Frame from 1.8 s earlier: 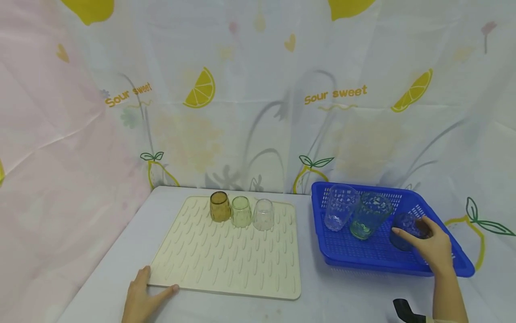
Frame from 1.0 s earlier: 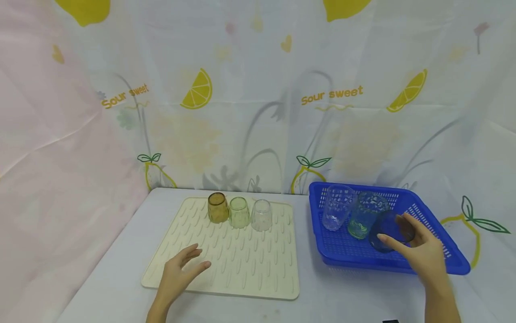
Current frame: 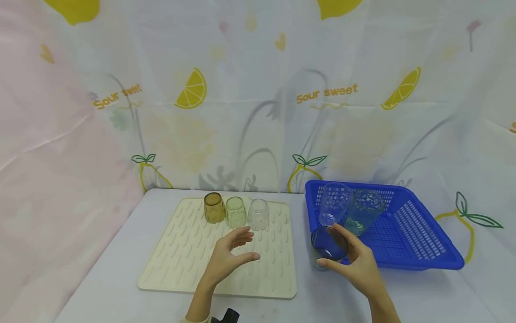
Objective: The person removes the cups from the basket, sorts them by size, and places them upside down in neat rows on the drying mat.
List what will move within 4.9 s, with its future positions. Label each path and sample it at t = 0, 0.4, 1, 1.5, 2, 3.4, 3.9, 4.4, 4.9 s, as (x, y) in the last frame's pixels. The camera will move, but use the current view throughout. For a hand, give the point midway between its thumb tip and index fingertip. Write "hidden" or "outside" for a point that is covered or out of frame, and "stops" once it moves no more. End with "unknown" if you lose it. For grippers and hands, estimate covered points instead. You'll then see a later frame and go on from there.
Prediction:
small smoky gray glass: (329, 246) (308, 250) (293, 251) (286, 251) (280, 249) (284, 250) (284, 255) (281, 253) (277, 249)
left hand: (250, 242) (271, 246) (282, 252) (282, 250) (278, 247) (267, 247) (279, 263) (281, 260) (275, 253)
right hand: (324, 243) (303, 246) (288, 246) (281, 246) (278, 251) (289, 251) (290, 247) (279, 244) (271, 242)

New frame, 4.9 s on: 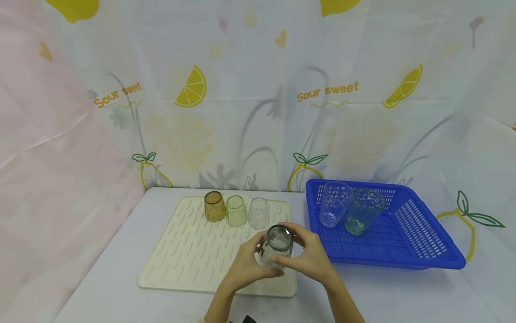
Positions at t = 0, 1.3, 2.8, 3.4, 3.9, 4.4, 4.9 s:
small smoky gray glass: (277, 248) (278, 215) (282, 208) stops
left hand: (276, 252) (172, 270) (150, 285) stops
right hand: (271, 241) (274, 208) (277, 201) (277, 208) (279, 211) (275, 215) (297, 219)

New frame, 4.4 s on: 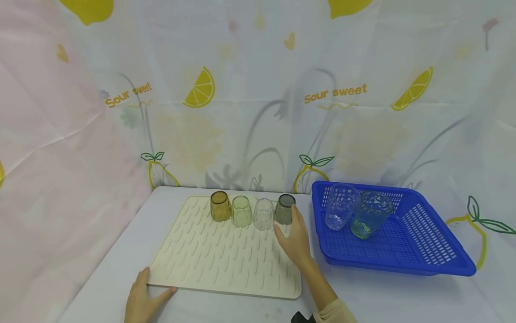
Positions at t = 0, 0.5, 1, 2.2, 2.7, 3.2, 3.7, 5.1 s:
right hand: (280, 216) (303, 221) (346, 220) (389, 212) (381, 205) (378, 206) (382, 209) (382, 209)

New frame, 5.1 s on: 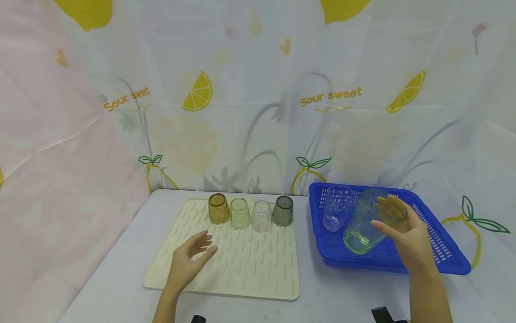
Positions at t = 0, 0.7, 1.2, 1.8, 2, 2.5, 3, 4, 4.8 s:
tall green tumbler: (373, 223) (335, 237) (308, 240) (292, 245) (289, 245) (283, 248) (281, 245) (274, 241) (286, 239)
left hand: (207, 241) (243, 228) (269, 228) (282, 235) (283, 235) (281, 237) (280, 236) (254, 225) (270, 251)
right hand: (378, 209) (336, 223) (306, 230) (290, 235) (287, 236) (285, 235) (271, 255) (284, 258) (302, 222)

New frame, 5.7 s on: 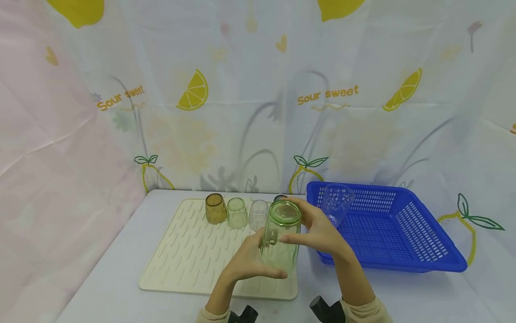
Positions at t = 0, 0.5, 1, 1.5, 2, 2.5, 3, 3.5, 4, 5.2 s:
tall green tumbler: (281, 238) (278, 238) (270, 239) (245, 241) (216, 247) (203, 240) (187, 234) stops
left hand: (281, 253) (273, 251) (233, 265) (176, 278) (139, 289) (147, 287) stops
right hand: (275, 219) (271, 222) (261, 222) (233, 229) (204, 234) (190, 225) (175, 224) (170, 220) (177, 220) (266, 201)

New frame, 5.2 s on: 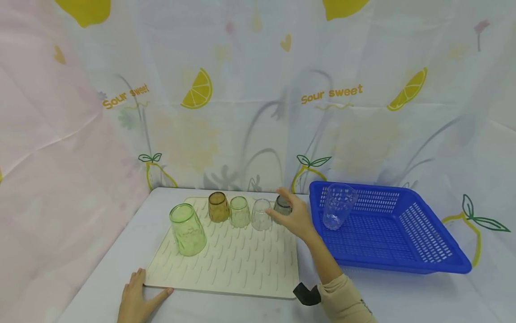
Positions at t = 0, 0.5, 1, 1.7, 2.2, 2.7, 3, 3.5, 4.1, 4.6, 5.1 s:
tall clear tumbler: (339, 207) (339, 207) (339, 207) (339, 207) (339, 208) (344, 210) (349, 209) (344, 217) (324, 234) (297, 246) (289, 252)
left hand: (152, 282) (152, 282) (151, 283) (152, 283) (153, 282) (154, 270) (183, 264) (222, 241) (258, 230) (284, 238) (284, 240)
right hand: (269, 200) (310, 199) (338, 193) (342, 194) (341, 196) (348, 196) (356, 194) (346, 202) (320, 222) (293, 235) (289, 237)

